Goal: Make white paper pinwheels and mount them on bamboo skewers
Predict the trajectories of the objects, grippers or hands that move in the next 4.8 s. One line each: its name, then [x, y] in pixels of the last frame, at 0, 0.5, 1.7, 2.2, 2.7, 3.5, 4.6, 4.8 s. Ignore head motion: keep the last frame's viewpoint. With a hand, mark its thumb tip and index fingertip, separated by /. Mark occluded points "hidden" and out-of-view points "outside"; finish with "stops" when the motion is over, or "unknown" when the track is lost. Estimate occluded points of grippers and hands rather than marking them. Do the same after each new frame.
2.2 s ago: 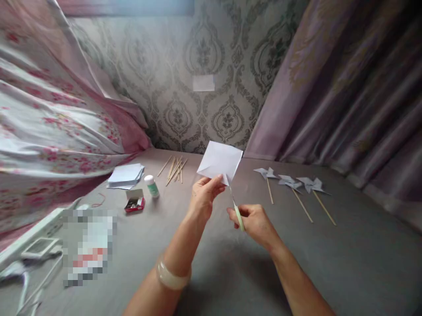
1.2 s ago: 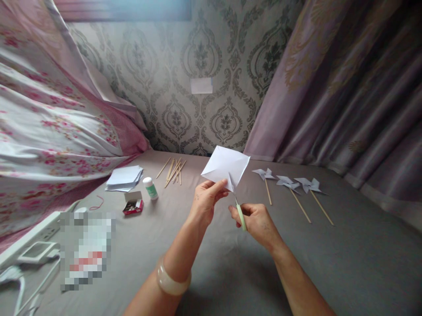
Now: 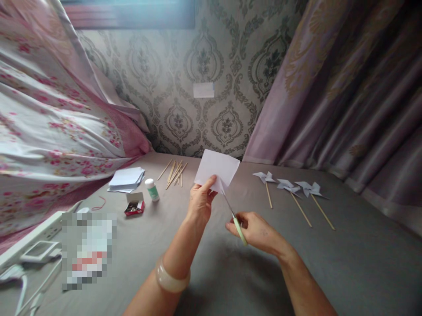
white paper square with diagonal cuts: [217, 170] [208, 179] [191, 199] [198, 199] [198, 199] [188, 206] stops
green-handled scissors: [235, 220] [267, 228] [262, 239] [217, 246] stops
green and white glue stick: [152, 190] [152, 190] [152, 190] [152, 190] [158, 181] [203, 203] [196, 203] [196, 202]
left hand: [219, 176]/[212, 176] [209, 183]/[202, 181] [189, 204]/[186, 199] [188, 203]/[187, 203] [191, 207]/[189, 205] [187, 203]/[187, 204] stops
right hand: [228, 227]/[237, 234] [264, 232]/[270, 234] [273, 232]/[273, 234] [154, 205]/[158, 191] [145, 189]/[153, 186] [202, 205]/[202, 200] [194, 206]/[195, 199] [193, 203]/[195, 199]

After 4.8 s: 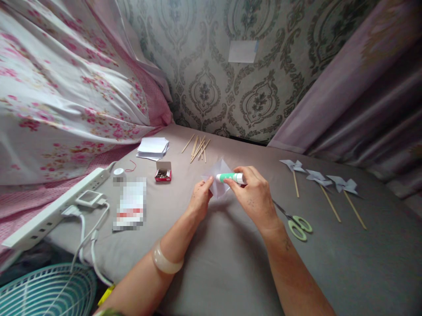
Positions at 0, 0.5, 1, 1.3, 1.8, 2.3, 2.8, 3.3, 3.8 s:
green and white glue stick: [230, 177] [230, 177] [247, 170] [253, 168] [235, 172] [225, 174] [226, 174] [222, 174] [228, 175]
left hand: [217, 175]/[219, 180] [215, 175]/[218, 178] [210, 175]/[214, 174] [211, 176]/[214, 171] [215, 175]/[217, 178] [214, 174]/[214, 179] stops
right hand: [229, 177]/[231, 173] [230, 177]/[232, 172] [258, 158]/[257, 173] [260, 160]/[263, 165] [236, 174]/[241, 164] [231, 177]/[226, 165] [230, 177]/[229, 166] [234, 181]/[223, 172] [233, 180]/[228, 171]

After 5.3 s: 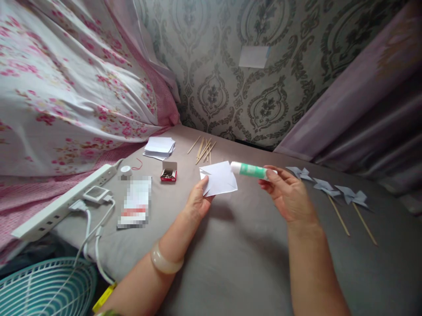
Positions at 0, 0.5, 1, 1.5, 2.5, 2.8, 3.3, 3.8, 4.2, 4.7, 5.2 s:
white paper square with diagonal cuts: [219, 178] [218, 182] [219, 183] [219, 183] [219, 179] [217, 179] [212, 189] [219, 184] [220, 184] [217, 187] [254, 196]
green and white glue stick: [253, 171] [232, 180] [234, 179] [229, 181] [256, 171] [250, 165] [191, 145] [186, 156] [185, 161] stops
left hand: [209, 177]/[211, 174] [216, 174]/[216, 179] [218, 175]/[217, 180] [218, 173]/[217, 180] [210, 176]/[213, 174] [209, 177]/[212, 175] [212, 184]/[211, 180] [213, 186]/[213, 183] [213, 185]/[213, 183] [214, 183]/[215, 180] [241, 191]/[246, 185]
right hand: [266, 170]/[265, 168] [233, 184]/[233, 174] [232, 180]/[244, 178] [238, 187]/[228, 176] [272, 165]/[264, 175] [257, 163]/[242, 167] [181, 153]/[185, 153] [182, 165]/[184, 163] [183, 171]/[184, 168] [192, 163]/[192, 159] [275, 223]/[268, 215]

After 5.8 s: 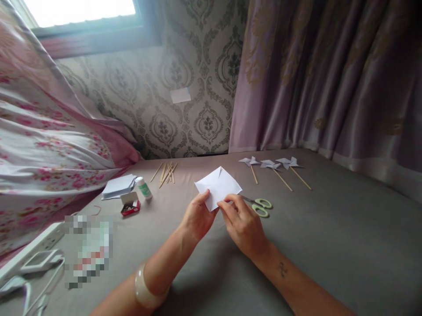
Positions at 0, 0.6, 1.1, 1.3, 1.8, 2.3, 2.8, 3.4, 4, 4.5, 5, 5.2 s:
white paper square with diagonal cuts: [219, 187] [211, 194] [211, 196] [211, 196] [213, 197] [214, 199] [215, 200] [215, 200] [214, 201] [213, 202] [219, 211] [221, 212]
left hand: [210, 192]/[216, 184] [204, 193]/[210, 189] [204, 196]/[208, 194] [205, 196]/[208, 194] [208, 198]/[212, 195] [210, 199]/[214, 198] [216, 203]/[216, 199] [220, 204]/[218, 200] [219, 204]/[217, 201] [214, 203]/[211, 201] [222, 213]/[222, 211] [223, 215]/[223, 213]
right hand: [228, 209]/[217, 204] [217, 216]/[212, 213] [216, 212]/[211, 213] [217, 212]/[211, 212] [219, 208]/[218, 208] [222, 207]/[221, 208] [223, 209]/[222, 210] [222, 209]/[221, 211] [222, 210]/[220, 212] [239, 191]/[240, 194] [220, 209]/[221, 208] [220, 210]/[222, 209]

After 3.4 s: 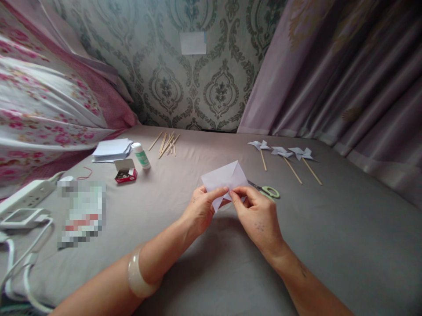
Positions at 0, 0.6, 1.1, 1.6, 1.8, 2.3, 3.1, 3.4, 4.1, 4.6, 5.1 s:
white paper square with diagonal cuts: [225, 182] [224, 182] [222, 183] [230, 194] [231, 196] [231, 196] [229, 189] [224, 185] [217, 180] [220, 182] [225, 182]
left hand: [232, 188]/[228, 182] [231, 188]/[227, 183] [224, 185]/[219, 182] [233, 198]/[232, 194] [233, 200]/[232, 197] [234, 200]/[232, 197] [232, 192]/[232, 190] [222, 187]/[222, 183] [215, 182]/[209, 182] [220, 185]/[213, 189] [230, 189]/[228, 187]
right hand: [232, 193]/[230, 194] [232, 194]/[229, 195] [258, 176]/[256, 180] [233, 194]/[231, 191] [233, 194]/[232, 193] [229, 196]/[231, 194] [232, 187]/[233, 189] [240, 182]/[235, 182] [232, 195]/[228, 193] [231, 194]/[228, 192] [234, 190]/[234, 192]

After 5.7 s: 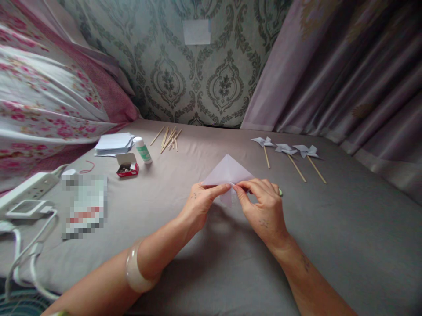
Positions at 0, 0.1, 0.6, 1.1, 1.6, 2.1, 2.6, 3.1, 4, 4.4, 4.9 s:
white paper square with diagonal cuts: [228, 179] [228, 179] [228, 179] [226, 181] [224, 182] [233, 184] [236, 186] [235, 188] [231, 187] [222, 180] [222, 180]
left hand: [233, 186]/[231, 182] [233, 186]/[231, 183] [233, 187]/[231, 188] [228, 188]/[225, 190] [224, 187]/[223, 188] [235, 192]/[234, 193] [237, 196]/[235, 198] [236, 191]/[236, 191] [230, 188]/[227, 189] [222, 182]/[221, 182] [221, 183]/[219, 182]
right hand: [236, 187]/[236, 190] [236, 187]/[236, 190] [235, 188]/[235, 192] [233, 189]/[234, 192] [245, 184]/[242, 188] [236, 193]/[248, 167] [235, 194]/[246, 170] [237, 194]/[243, 176] [249, 185]/[254, 171] [233, 202]/[222, 196] [226, 201]/[225, 201]

